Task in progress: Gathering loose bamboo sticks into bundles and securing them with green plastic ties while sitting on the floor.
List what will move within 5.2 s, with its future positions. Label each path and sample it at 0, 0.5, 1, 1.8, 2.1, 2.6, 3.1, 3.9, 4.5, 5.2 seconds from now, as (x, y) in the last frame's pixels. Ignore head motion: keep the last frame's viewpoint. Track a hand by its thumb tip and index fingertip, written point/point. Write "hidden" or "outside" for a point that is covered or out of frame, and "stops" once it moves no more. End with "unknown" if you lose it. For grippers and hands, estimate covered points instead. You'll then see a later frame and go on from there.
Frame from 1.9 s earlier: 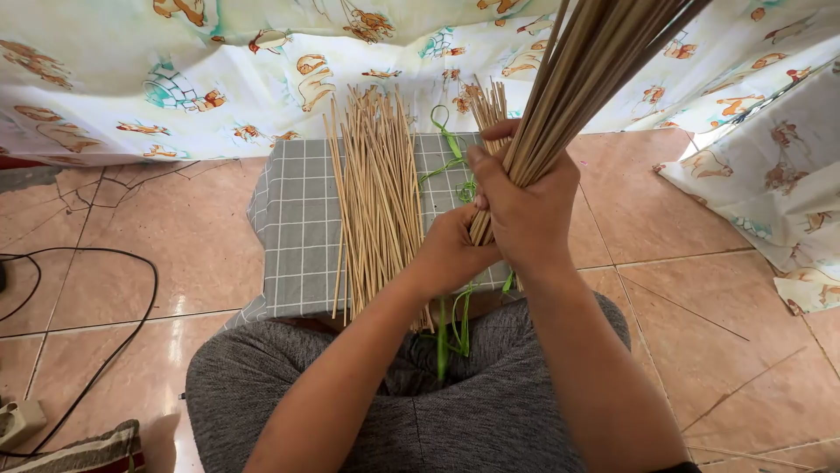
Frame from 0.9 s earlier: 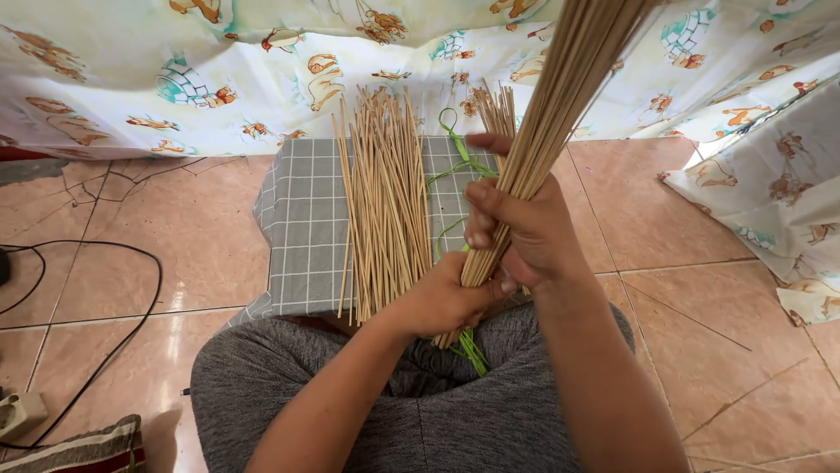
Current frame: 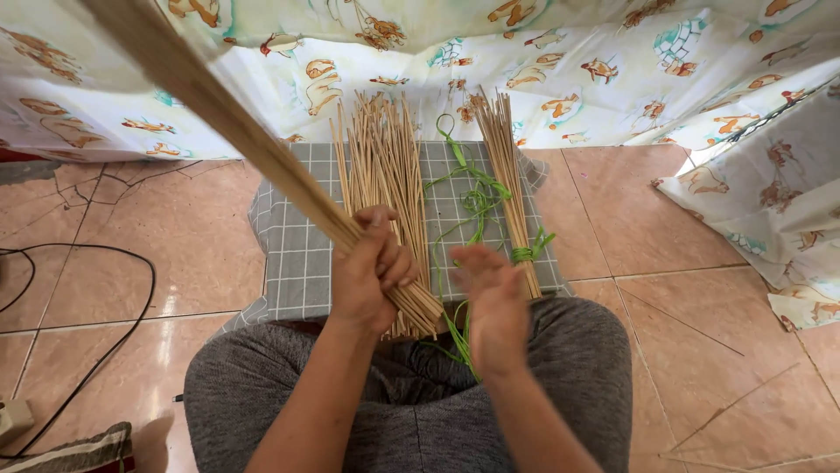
bundle of bamboo sticks: (276, 160) (258, 176) (264, 166) (289, 168) (339, 142) (236, 279) (193, 294) (269, 313) (178, 270) (220, 290)
green plastic tie: (459, 339) (459, 339) (459, 339) (459, 339) (459, 339) (459, 339) (448, 330) (421, 233) (380, 207) (430, 318)
left hand: (378, 213)/(390, 217) (394, 233)/(403, 226) (376, 229)/(400, 256) (419, 257)/(431, 270) (424, 272)/(294, 200) (390, 282)/(387, 284) (354, 268)/(347, 281) (461, 311)/(424, 232) (397, 265)/(353, 243) (400, 299)/(388, 294)
right hand: (525, 265)/(472, 241) (516, 266)/(435, 245) (456, 258)/(420, 256) (406, 323)/(407, 265) (464, 284)/(476, 276) (464, 307)/(461, 264) (457, 270)/(454, 270) (421, 275)/(424, 261) (440, 273)/(435, 265) (452, 215)/(440, 208)

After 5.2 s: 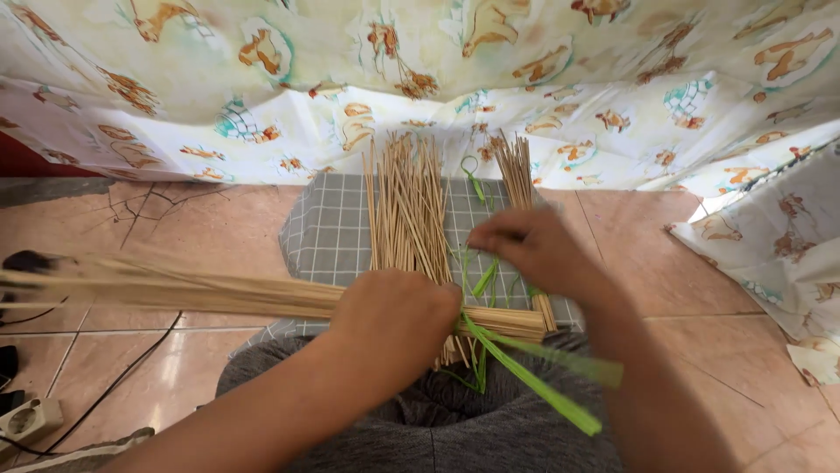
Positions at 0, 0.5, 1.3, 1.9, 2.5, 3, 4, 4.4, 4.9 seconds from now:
bundle of bamboo sticks: (282, 298) (250, 286) (248, 286) (249, 279) (244, 306) (241, 323) (282, 352) (272, 366) (266, 367)
green plastic tie: (472, 328) (457, 271) (434, 235) (444, 315) (442, 314) (434, 297) (467, 326) (475, 381) (466, 393)
left hand: (434, 319)/(423, 314) (399, 266)/(401, 271) (384, 231)/(379, 245) (402, 299)/(398, 304) (398, 302)/(382, 295) (401, 293)/(391, 294) (455, 340)/(423, 330) (439, 380)/(432, 383) (427, 393)/(419, 376)
right hand: (482, 248)/(471, 241) (480, 329)/(467, 314) (434, 310)/(425, 304) (479, 235)/(469, 227) (487, 360)/(489, 349) (463, 402)/(474, 406) (471, 346)/(460, 349) (479, 301)/(464, 293) (488, 338)/(484, 336)

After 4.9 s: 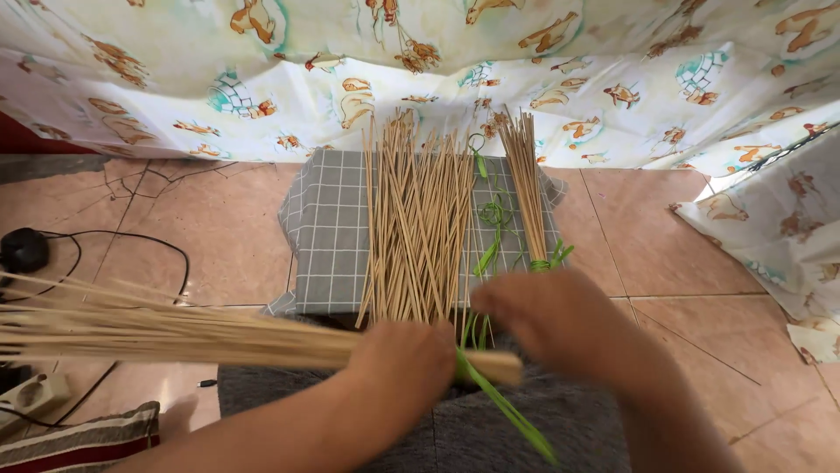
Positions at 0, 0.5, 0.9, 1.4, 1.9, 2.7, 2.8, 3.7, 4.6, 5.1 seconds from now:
bundle of bamboo sticks: (262, 340) (388, 386) (417, 367) (419, 358) (419, 360) (415, 360) (414, 359) (417, 362) (408, 367) (409, 360)
green plastic tie: (465, 365) (434, 294) (460, 288) (457, 271) (462, 269) (454, 274) (453, 273) (455, 283) (439, 284) (432, 277)
left hand: (426, 365)/(417, 348) (437, 278)/(440, 265) (456, 264)/(467, 290) (455, 254)/(442, 247) (452, 262)/(459, 258) (461, 268)/(459, 263) (459, 268)/(458, 263) (448, 271)/(446, 294) (420, 253)/(427, 265) (427, 265)/(430, 270)
right hand: (487, 310)/(484, 309) (466, 325)/(466, 330) (470, 288)/(464, 291) (470, 260)/(477, 244) (474, 261)/(474, 254) (462, 273)/(472, 249) (462, 280)/(461, 256) (448, 298)/(462, 268) (474, 292)/(473, 326) (432, 326)/(423, 319)

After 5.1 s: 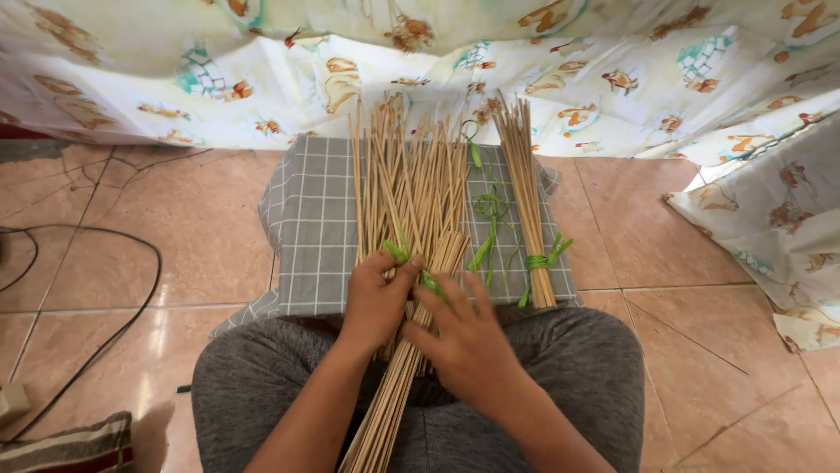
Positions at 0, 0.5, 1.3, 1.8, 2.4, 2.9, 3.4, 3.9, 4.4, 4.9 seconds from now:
bundle of bamboo sticks: (400, 368) (586, 222) (546, 189) (536, 185) stops
green plastic tie: (424, 277) hidden hidden hidden (549, 255) (557, 255) stops
left hand: (418, 264)/(421, 269) (285, 249)/(291, 239) (318, 251)/(322, 247) (331, 257)/(334, 252) (346, 265)/(336, 261) (415, 222)/(355, 205) (409, 231)/(365, 200) (402, 243)/(369, 191) (398, 244)/(370, 193) (390, 234)/(362, 194)
right hand: (424, 330)/(414, 323) (656, 277)/(668, 263) (550, 230)/(564, 227) (543, 240)/(551, 223) (542, 241)/(547, 228) (544, 234)/(552, 229) (542, 224)/(551, 225) stops

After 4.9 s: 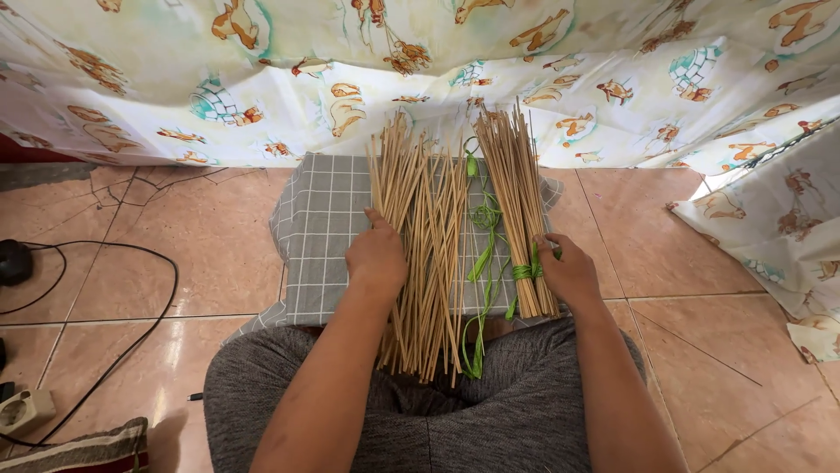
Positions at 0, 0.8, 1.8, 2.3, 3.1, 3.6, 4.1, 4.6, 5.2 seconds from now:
bunch of loose bamboo sticks: (395, 236) (391, 228) (387, 242) (359, 220) (371, 177) (342, 149) (342, 158) (354, 159) (364, 162)
left hand: (391, 251)/(364, 213) (385, 254)/(362, 228) (408, 255)/(405, 256) (390, 258)/(381, 253) (439, 238)/(419, 229) (382, 223)/(375, 224) (377, 224)/(372, 220) (387, 221)/(377, 229) (390, 222)/(378, 224)
right hand: (540, 239)/(549, 239) (539, 240)/(546, 236) (480, 258)/(481, 259) (472, 244)/(471, 245) (383, 315)/(386, 289) (482, 287)/(487, 262) (480, 289)/(480, 273) (492, 281)/(489, 268) (472, 293)/(479, 277)

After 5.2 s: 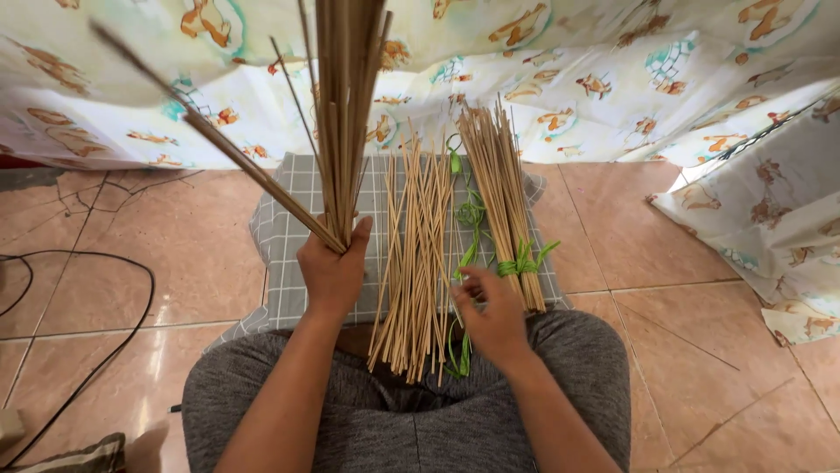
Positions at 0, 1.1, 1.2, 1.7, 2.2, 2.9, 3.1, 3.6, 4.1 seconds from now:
bunch of loose bamboo sticks: (339, 158) (394, 189) (395, 190) (397, 194) (354, 186) (332, 182) (342, 184) (378, 197) (375, 197)
left hand: (368, 220)/(356, 222) (412, 273)/(395, 272) (415, 277)/(395, 275) (414, 276)/(391, 272) (378, 257)/(369, 266) (365, 251)/(357, 260) (375, 254)/(366, 262) (401, 278)/(392, 271) (395, 269)/(390, 275)
right hand: (454, 289)/(461, 272) (393, 249)/(398, 251) (397, 250)/(399, 252) (402, 249)/(402, 258) (440, 230)/(434, 227) (416, 249)/(439, 227) (408, 251)/(412, 237) (391, 252)/(393, 257) (392, 242)/(398, 247)

